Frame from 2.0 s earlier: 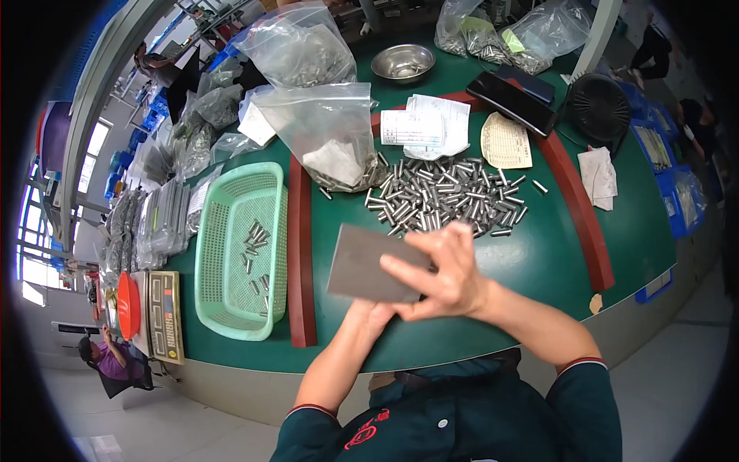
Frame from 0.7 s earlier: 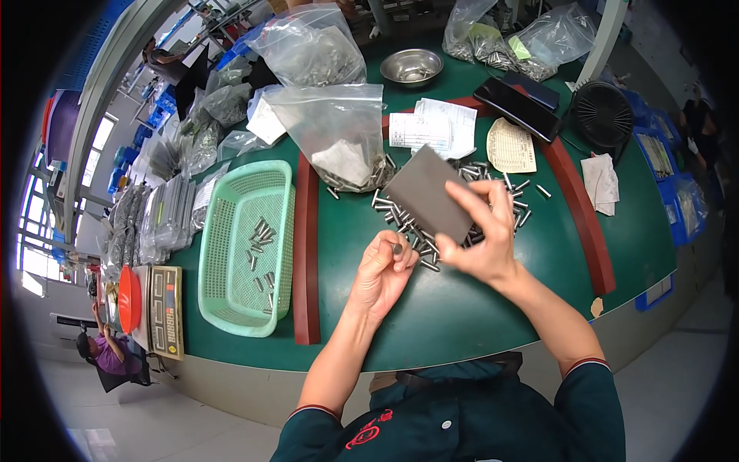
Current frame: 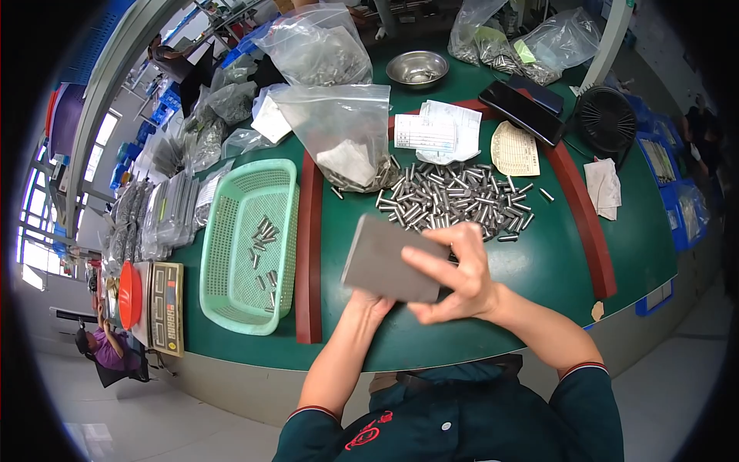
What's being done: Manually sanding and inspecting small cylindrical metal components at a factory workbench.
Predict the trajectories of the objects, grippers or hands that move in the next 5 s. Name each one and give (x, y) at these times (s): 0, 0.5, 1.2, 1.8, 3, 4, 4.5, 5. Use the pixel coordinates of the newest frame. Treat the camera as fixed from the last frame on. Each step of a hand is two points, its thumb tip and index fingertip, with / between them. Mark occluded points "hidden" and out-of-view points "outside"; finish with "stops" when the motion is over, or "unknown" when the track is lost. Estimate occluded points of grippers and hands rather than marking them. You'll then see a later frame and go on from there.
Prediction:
gray rectangular sanding stone: (395, 261) (445, 185) (404, 241) (397, 264) (413, 233) (453, 181) (397, 270) (442, 194)
left hand: (377, 239)/(395, 224) (390, 263)/(401, 245) (391, 250)/(401, 236) (392, 238)/(411, 227) (395, 254)/(403, 245) (395, 256)/(405, 257) (394, 255)/(398, 239) (394, 265)/(389, 254)
right hand: (414, 296)/(403, 252) (446, 227)/(458, 175) (418, 283)/(418, 235) (417, 306)/(410, 253) (433, 265)/(433, 215) (450, 230)/(462, 179) (423, 295)/(420, 242) (443, 240)/(449, 188)

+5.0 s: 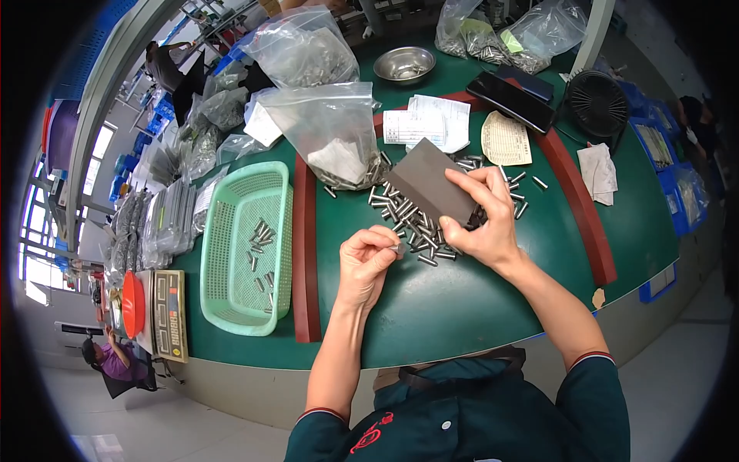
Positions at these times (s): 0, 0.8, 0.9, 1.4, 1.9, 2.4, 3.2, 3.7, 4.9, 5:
gray rectangular sanding stone: (435, 186) (432, 191) (433, 192) (408, 222) (428, 189) (418, 199) (385, 266) (393, 238) (388, 276) (390, 260)
small cylindrical metal pin: (398, 252) (381, 247) (377, 245) (387, 250) (396, 256) (385, 246) hidden hidden hidden hidden
left hand: (390, 259)/(384, 247) (372, 253)/(368, 242) (368, 252)/(365, 240) (378, 244)/(383, 233) (384, 260)/(384, 249) (374, 247)/(379, 238) (390, 231)/(397, 223) (383, 242)/(395, 237) (391, 227)/(400, 229) (391, 231)/(400, 237)
right hand: (438, 231)/(441, 179) (441, 232)/(446, 182) (440, 234)/(444, 183) (419, 280)/(416, 223) (432, 239)/(433, 186) (429, 248)/(431, 192) (420, 281)/(409, 229) (416, 267)/(409, 220) (407, 310)/(387, 268) (414, 287)/(400, 242)

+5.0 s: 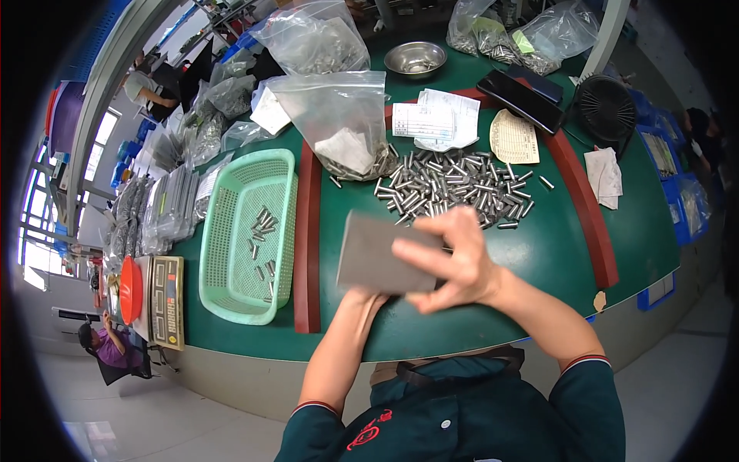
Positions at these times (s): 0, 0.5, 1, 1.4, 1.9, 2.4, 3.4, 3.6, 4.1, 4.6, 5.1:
gray rectangular sanding stone: (390, 254) (394, 251) (412, 210) (444, 178) (425, 195) (427, 184) (441, 181) (438, 181) (429, 180) (401, 230) (432, 189)
small cylindrical metal pin: hidden hidden (400, 249) (387, 242) (391, 238) (393, 244) (384, 236) (385, 233) (404, 233) (401, 235) (398, 236)
left hand: (392, 225)/(400, 232) (392, 244)/(400, 243) (379, 224)/(396, 240) (370, 235)/(389, 247) (375, 232)/(387, 230) (379, 250)/(387, 234) (366, 236)/(379, 241) (368, 235)/(377, 231) (388, 241)/(391, 231) (387, 235)/(393, 218) (387, 235)/(389, 229)
right hand: (414, 282)/(402, 236) (420, 277)/(410, 226) (428, 261)/(425, 207) (442, 223)/(450, 175) (436, 246)/(438, 192) (426, 244)/(426, 193) (450, 226)/(457, 173) unknown

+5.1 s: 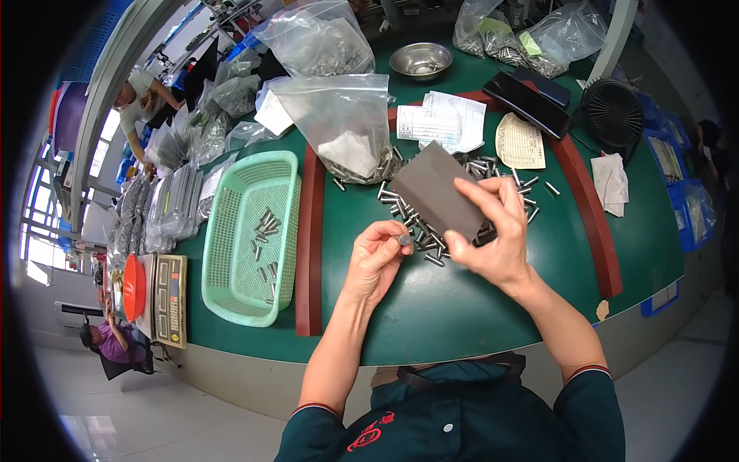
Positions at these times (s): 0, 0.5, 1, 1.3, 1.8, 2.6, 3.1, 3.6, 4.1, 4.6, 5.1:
gray rectangular sanding stone: (440, 193) (404, 251) (465, 179) (465, 180) (445, 185) (473, 168) (470, 168) (487, 167) (487, 162) (494, 163) (502, 161)
small cylindrical metal pin: (404, 240) (389, 234) (375, 228) (383, 228) (418, 246) (409, 234) (416, 238) (418, 208) (361, 227) (325, 313) (282, 327)
left hand: (393, 239)/(396, 233) (384, 241)/(385, 225) (359, 235)/(363, 225) (363, 235)/(367, 223) (394, 251)/(406, 235) (399, 243)/(399, 230) (411, 246)/(406, 230) (387, 224)/(384, 212) (332, 265)/(326, 233) (278, 340)/(277, 319) (242, 348)/(241, 328)
right hand: (445, 246)/(452, 190) (432, 283)/(423, 230) (472, 229)/(480, 173) (472, 230)/(483, 172) (444, 242)/(444, 189) (472, 214)/(486, 162) (471, 216)/(485, 162) (492, 208)/(496, 160) (496, 204)/(498, 155) (509, 203)/(506, 155) (513, 197)/(515, 151)

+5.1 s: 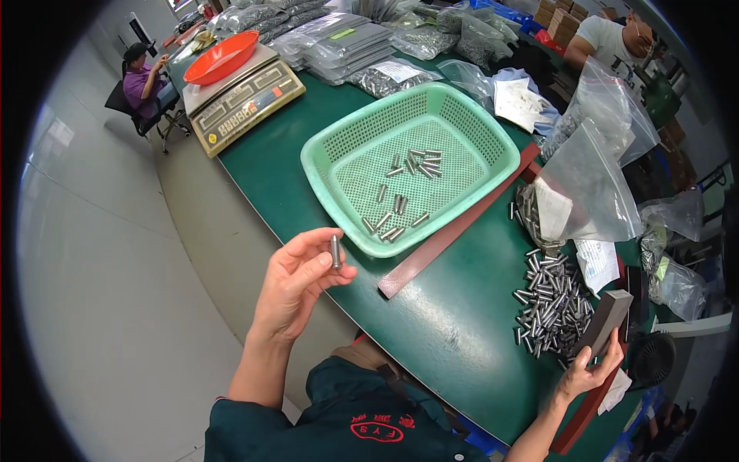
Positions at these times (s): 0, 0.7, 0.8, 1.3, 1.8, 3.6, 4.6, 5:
gray rectangular sanding stone: (602, 327) (603, 327) (605, 327) (630, 349) (633, 349) (630, 340) (589, 325) (579, 323)
small cylindrical metal pin: (336, 252) (361, 203) (364, 196) (364, 196) (364, 196) (364, 196) (540, 286) (531, 283)
left hand: (323, 255)/(336, 232) (322, 240)/(326, 212) (292, 230)/(290, 203) (207, 341)/(207, 342) (196, 305)/(192, 303) (372, 174)/(368, 176) (536, 298)/(535, 274) (526, 294)/(531, 265)
right hand: (584, 351)/(612, 330) (587, 348)/(613, 330) (590, 349)/(615, 332) (614, 360)/(636, 350) (615, 366)/(641, 357) (612, 361)/(638, 349) (564, 353)/(601, 331) (552, 353)/(590, 330)

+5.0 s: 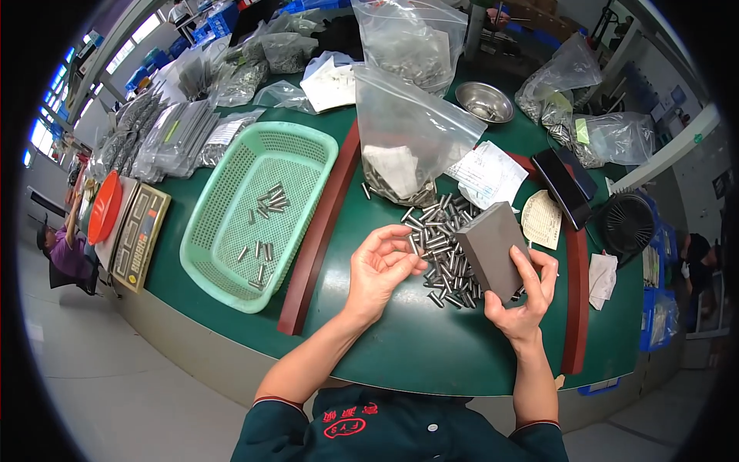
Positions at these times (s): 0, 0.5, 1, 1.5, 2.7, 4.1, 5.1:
gray rectangular sanding stone: (494, 251) (491, 252) (490, 252) (470, 264) (455, 276) (510, 250) (508, 250)
small cylindrical metal pin: (413, 245) (410, 247) (407, 249) (413, 252) (414, 264) (415, 255) (402, 242)
left hand: (413, 258)/(404, 229) (412, 261)/(403, 232) (410, 263)/(403, 232) (416, 270)/(410, 234) (407, 272)/(406, 247) (416, 274)/(410, 236) (383, 255)/(411, 226)
right hand: (484, 294)/(510, 250) (482, 295)/(506, 251) (482, 295)/(507, 250) (465, 309)/(485, 261) (449, 322)/(469, 271) (501, 289)/(528, 245) (499, 290)/(523, 245)

